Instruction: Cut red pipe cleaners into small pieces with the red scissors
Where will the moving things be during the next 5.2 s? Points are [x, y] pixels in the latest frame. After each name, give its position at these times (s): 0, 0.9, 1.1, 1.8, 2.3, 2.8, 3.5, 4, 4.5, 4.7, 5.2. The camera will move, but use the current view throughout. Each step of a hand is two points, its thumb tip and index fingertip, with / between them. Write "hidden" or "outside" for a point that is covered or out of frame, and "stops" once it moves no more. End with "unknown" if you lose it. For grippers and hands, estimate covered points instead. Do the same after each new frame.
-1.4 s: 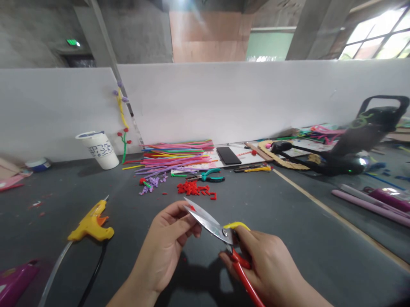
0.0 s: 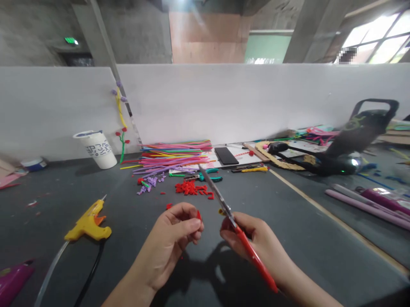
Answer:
red and yellow handled scissors: [231, 219] [225, 211] [225, 215] [227, 211] [222, 213] [226, 218] [220, 232] [229, 227] [221, 231] stops
short red pipe cleaner piece: [199, 217] [216, 234] [217, 236] [211, 227] [214, 235] [195, 213] [184, 207] stops
left hand: [202, 222]/[198, 217] [216, 242]/[211, 254] [218, 237]/[215, 240] [214, 233]/[214, 239] [218, 239]/[216, 241] [199, 218]/[197, 220] [185, 216]/[184, 215] [187, 210]/[184, 214] [185, 215]/[184, 217] stops
right hand: [223, 232]/[231, 241] [220, 232]/[222, 230] [223, 235]/[224, 234] [215, 225]/[215, 229] [215, 231]/[216, 231] [221, 235]/[223, 230] [223, 246]/[229, 243] [224, 237]/[231, 236] [221, 245]/[226, 239] [222, 246]/[228, 240] [220, 245]/[228, 242]

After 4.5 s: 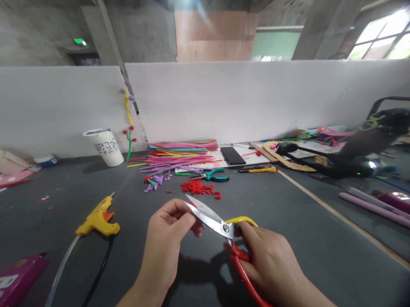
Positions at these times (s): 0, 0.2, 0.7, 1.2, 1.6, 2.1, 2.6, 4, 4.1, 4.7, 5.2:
red and yellow handled scissors: [230, 232] [230, 232] [230, 232] [230, 233] [232, 228] [225, 207] [237, 195] [242, 193] [245, 191] [254, 186] [240, 202]
short red pipe cleaner piece: [193, 206] [193, 206] [193, 205] [193, 207] [196, 206] [217, 232] [222, 229] [177, 207] [177, 207] hidden hidden
short red pipe cleaner piece: [218, 198] [218, 198] [218, 198] [218, 198] [218, 198] [218, 198] [218, 198] [218, 198] [218, 198] [219, 193] [224, 219]
left hand: [195, 214]/[194, 216] [195, 215]/[193, 216] [196, 214]/[192, 215] [196, 213]/[191, 215] [198, 213]/[196, 216] [221, 239]/[221, 241] [221, 231]/[223, 244] [173, 195]/[173, 202] [175, 194]/[175, 198] [225, 197]/[224, 189] [225, 222]/[222, 224]
right hand: [230, 246]/[236, 240] [231, 247]/[237, 241] [229, 246]/[238, 243] [229, 247]/[238, 246] [233, 240]/[242, 244] [216, 223]/[218, 227] [223, 214]/[224, 219] [232, 203]/[239, 208] [233, 199]/[242, 205] [240, 192]/[244, 200] [228, 215]/[228, 220]

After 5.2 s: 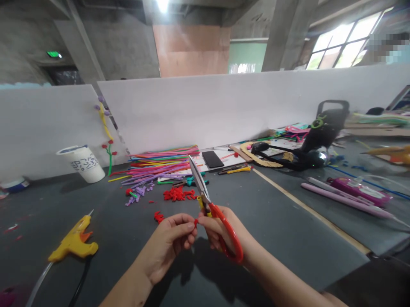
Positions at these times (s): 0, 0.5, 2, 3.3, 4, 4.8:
red and yellow handled scissors: [209, 205] [205, 207] [210, 233] [211, 234] [215, 214] [203, 219]
short red pipe cleaner piece: [196, 223] [198, 229] [170, 211] [169, 209] [188, 224] [199, 237]
left hand: [197, 225]/[195, 227] [195, 223]/[194, 229] [174, 217]/[172, 212] [174, 217]/[172, 214] [190, 230]/[189, 227] [203, 241]/[202, 239]
right hand: [198, 218]/[200, 223] [198, 223]/[200, 225] [213, 247]/[218, 243] [214, 246]/[221, 246] [205, 227]/[206, 228] [204, 236]/[205, 236]

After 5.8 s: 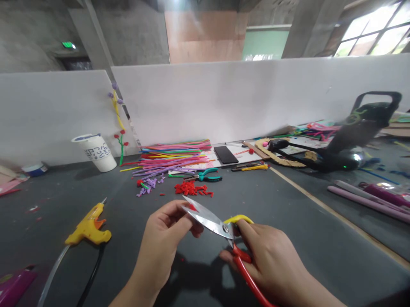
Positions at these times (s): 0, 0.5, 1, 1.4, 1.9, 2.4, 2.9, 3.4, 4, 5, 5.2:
red and yellow handled scissors: [229, 232] [229, 233] [228, 233] [227, 232] [226, 231] [227, 231] [227, 232] [227, 232] [226, 233] [233, 219] [231, 218]
short red pipe cleaner piece: [192, 207] [191, 206] [190, 206] [190, 205] [190, 204] [189, 206] [188, 206] [188, 205] [188, 205] [222, 243] [223, 244]
left hand: [193, 219]/[196, 215] [193, 218]/[198, 215] [195, 217]/[199, 215] [194, 215]/[197, 214] [193, 215]/[196, 213] [190, 218]/[194, 215] [190, 218]/[193, 214] [191, 217]/[193, 214] [192, 214]/[193, 213] [228, 251]/[226, 254] [227, 247]/[226, 246]
right hand: [223, 250]/[237, 242] [223, 249]/[238, 244] [222, 250]/[236, 242] [220, 250]/[234, 241] [220, 251]/[234, 242] [222, 250]/[236, 241] [221, 248]/[235, 240] [222, 250]/[237, 242] [222, 249]/[236, 244] [224, 236]/[225, 242] [225, 238]/[226, 240]

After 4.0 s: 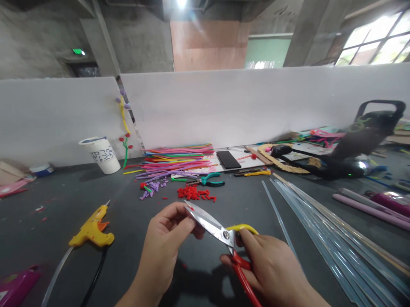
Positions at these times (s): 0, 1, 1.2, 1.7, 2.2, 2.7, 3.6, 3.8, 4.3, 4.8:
red and yellow handled scissors: [229, 239] [236, 225] [234, 224] [226, 224] [233, 232] [234, 237] [234, 238] [234, 238] [233, 237] [242, 217]
short red pipe cleaner piece: [192, 210] [225, 249] [226, 250] [220, 241] [197, 211] [196, 210] [195, 210] [195, 210] [194, 209] [224, 244]
left hand: [196, 219]/[197, 218] [231, 257]/[230, 261] [230, 253]/[229, 252] [221, 244]/[223, 246] [199, 214]/[200, 218] [198, 219]/[200, 215] [199, 218]/[200, 217] [199, 218]/[200, 218] [197, 217]/[199, 216] [228, 248]/[227, 255]
right hand: [225, 256]/[239, 251] [227, 242]/[229, 248] [228, 245]/[229, 246] [225, 240]/[227, 241] [233, 246]/[240, 244] [235, 251]/[239, 244] [237, 252]/[245, 251] [237, 252]/[246, 251] [238, 251]/[249, 254] [228, 232]/[224, 233]

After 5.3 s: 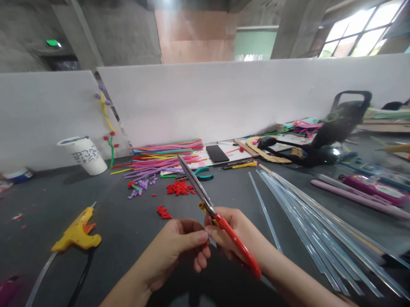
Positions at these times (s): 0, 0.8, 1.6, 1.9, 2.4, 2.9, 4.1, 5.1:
red and yellow handled scissors: [215, 216] [220, 220] [217, 230] [217, 230] [217, 230] [218, 224] [224, 202] [217, 209]
short red pipe cleaner piece: [207, 235] [186, 210] [179, 204] [178, 204] [176, 204] [180, 206] [207, 224] [205, 228]
left hand: [209, 233]/[210, 245] [190, 215]/[188, 215] [182, 215]/[184, 214] [181, 214]/[182, 213] [181, 214]/[182, 213] [182, 212]/[182, 213] [198, 217]/[206, 238] [206, 224]/[205, 230]
right hand: [207, 233]/[210, 234] [215, 230]/[220, 230] [219, 242]/[223, 238] [219, 242]/[225, 240] [219, 241]/[227, 242] [222, 238]/[230, 241] [209, 216]/[212, 222] [206, 222]/[208, 223]

